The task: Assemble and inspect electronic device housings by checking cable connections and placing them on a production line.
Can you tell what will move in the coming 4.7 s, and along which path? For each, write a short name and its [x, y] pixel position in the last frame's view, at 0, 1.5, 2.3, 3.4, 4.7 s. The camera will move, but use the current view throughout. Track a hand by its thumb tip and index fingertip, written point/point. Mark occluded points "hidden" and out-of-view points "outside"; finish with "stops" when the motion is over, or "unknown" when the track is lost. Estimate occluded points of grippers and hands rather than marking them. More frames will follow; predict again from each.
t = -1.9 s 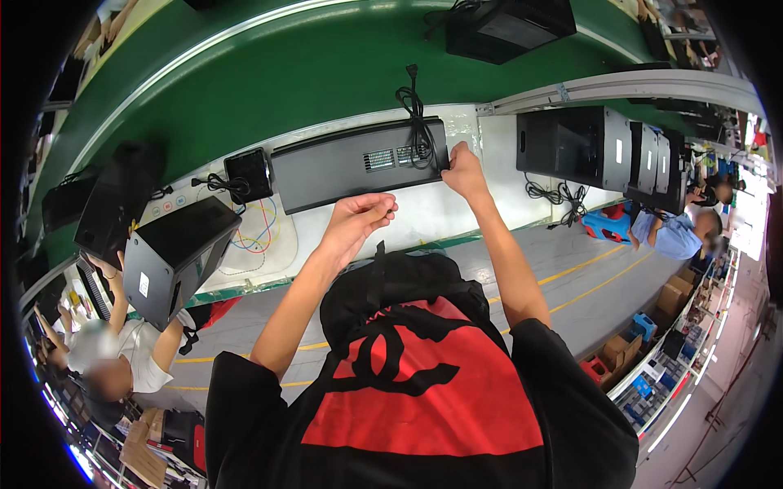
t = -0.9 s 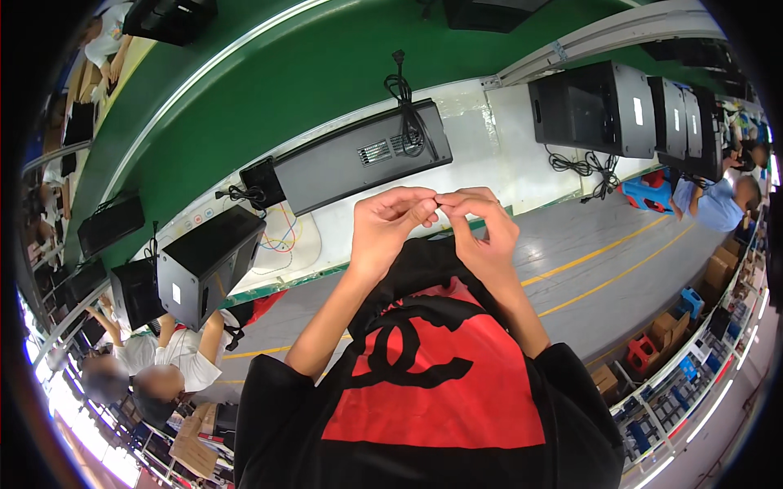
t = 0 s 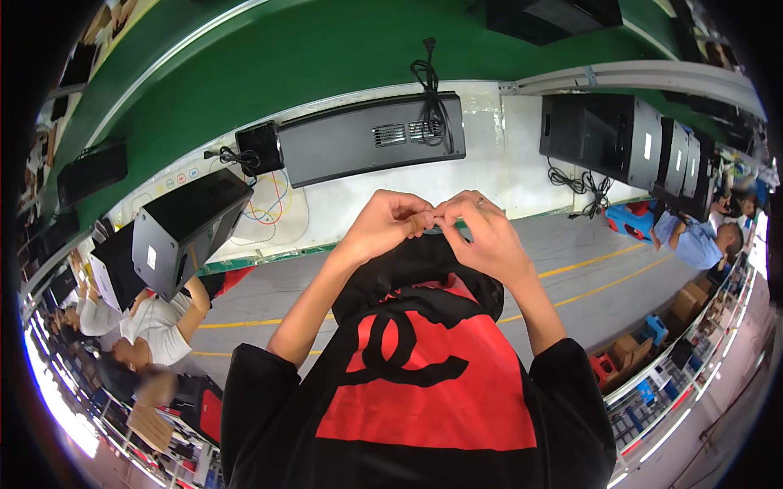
left hand: [427, 214]/[432, 215] [346, 203]/[355, 194] [364, 218]/[377, 223] [287, 205]/[300, 200] [295, 164]/[302, 154]
right hand: [446, 218]/[454, 216] [448, 144]/[429, 139] [376, 223]/[367, 220] [393, 157]/[383, 149] [470, 131]/[456, 127]

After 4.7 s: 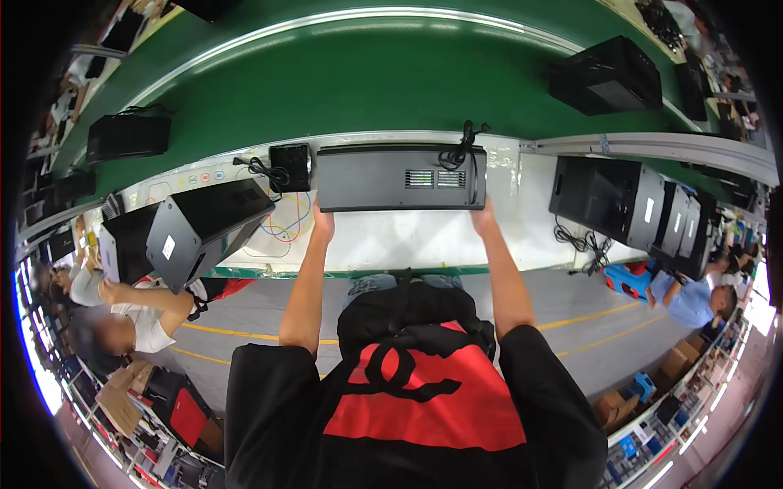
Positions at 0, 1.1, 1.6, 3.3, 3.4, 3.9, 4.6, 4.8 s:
black appliance housing with power cord: [400, 177] [406, 205] stops
left hand: [321, 190]/[328, 181] [300, 161]/[298, 156] [300, 161]/[299, 161] [439, 266]/[440, 260] [437, 238]/[440, 238] [415, 218]/[418, 219] [392, 210]/[400, 203] [382, 218]/[389, 205]
right hand: [487, 183]/[474, 177] [500, 215]/[502, 203] [501, 231]/[505, 221] [452, 268]/[461, 274] [469, 239]/[484, 242] [489, 188]/[495, 187] [493, 178]/[495, 166] [487, 181]/[493, 169]

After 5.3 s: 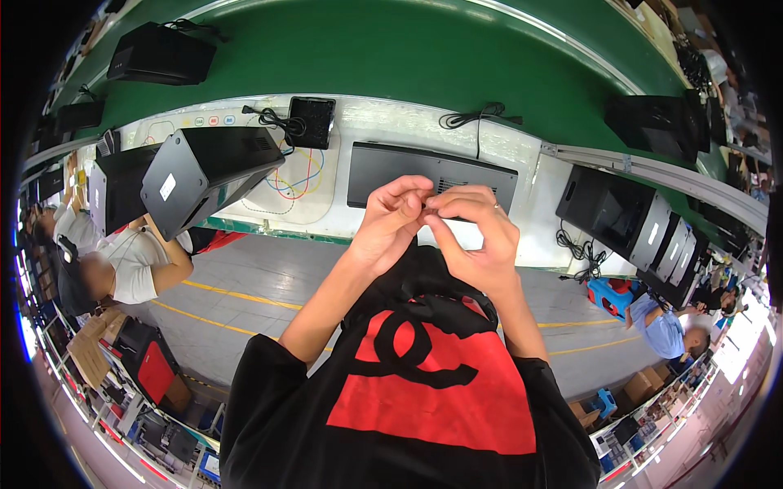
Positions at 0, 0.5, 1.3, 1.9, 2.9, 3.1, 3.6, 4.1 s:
black appliance housing with power cord: [433, 175] [433, 175] [433, 175] [429, 183] [499, 11] [518, 5] [553, 33] [553, 33]
left hand: [410, 198]/[427, 185] [411, 197]/[427, 199] [386, 180]/[397, 189] [359, 201]/[345, 176] [348, 104]/[356, 95] [316, 198]/[322, 190] [377, 147]/[384, 142] [558, 189]/[548, 179]
right hand: [437, 215]/[447, 209] [432, 211]/[447, 210] [449, 160]/[449, 151] [494, 155]/[485, 163] outside outside/[533, 10] [541, 59]/[546, 62] [660, 291]/[658, 286]

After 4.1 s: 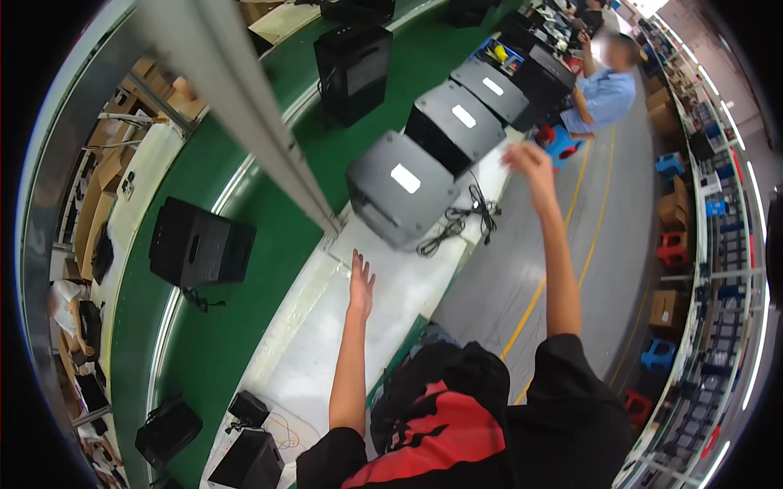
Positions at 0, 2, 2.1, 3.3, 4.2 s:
black appliance housing with power cord: [248, 462] [248, 462] [248, 462] [198, 474] [320, 342]
left hand: [355, 260]/[356, 253] outside outside outside [304, 393]/[299, 386]
right hand: [512, 154]/[507, 152] [419, 226]/[425, 216] [410, 237]/[416, 227] [256, 424]/[270, 444] [328, 297]/[325, 301]

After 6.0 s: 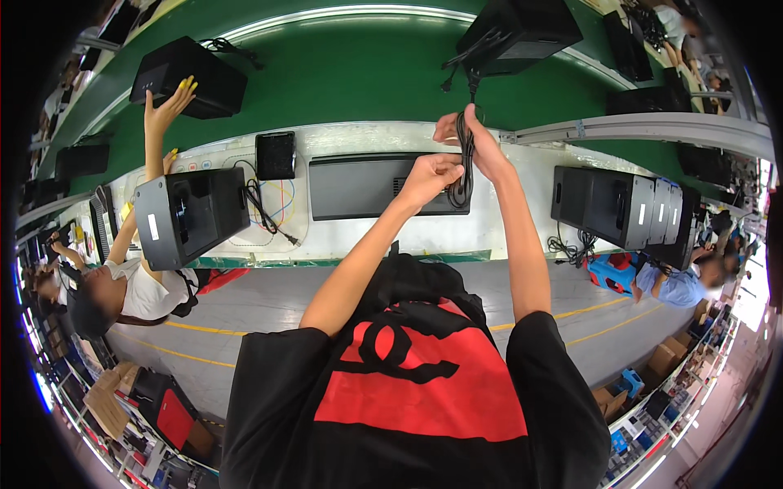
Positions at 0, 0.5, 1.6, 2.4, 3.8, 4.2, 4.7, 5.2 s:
black appliance housing with power cord: [385, 186] [385, 186] [386, 158] stops
small black rubber plugs: hidden hidden hidden hidden [405, 216] [417, 222] [420, 223] [430, 226]
left hand: [462, 168]/[464, 161] [420, 141]/[414, 137] [285, 153]/[284, 151] [275, 155]/[274, 150] [394, 216]/[400, 201] [408, 222]/[415, 205] [413, 224]/[422, 207] [425, 224]/[429, 208]
right hand: [469, 103]/[447, 126] [447, 120]/[446, 134] [485, 158]/[475, 152] [505, 235]/[504, 227] [500, 375]/[497, 332] [549, 471]/[564, 422] [465, 233]/[473, 215] [444, 226]/[441, 218]

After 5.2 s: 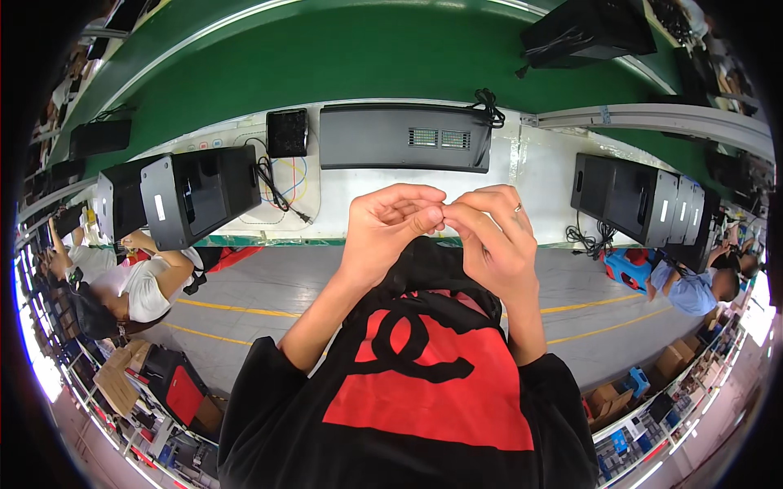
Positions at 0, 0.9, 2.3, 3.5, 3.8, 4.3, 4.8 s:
small black rubber plugs: [442, 214] hidden [406, 198] hidden hidden hidden hidden
left hand: [436, 212]/[441, 194] [428, 208]/[431, 200] [396, 188]/[410, 185] [407, 224]/[417, 200] [421, 216]/[423, 201] [411, 207]/[415, 203] [386, 192]/[393, 194]
right hand: [457, 214]/[454, 207] [479, 202]/[491, 200] [484, 178]/[483, 175] [431, 227]/[441, 233] [441, 226]/[462, 234] [480, 167]/[483, 166] [479, 168]/[479, 167]

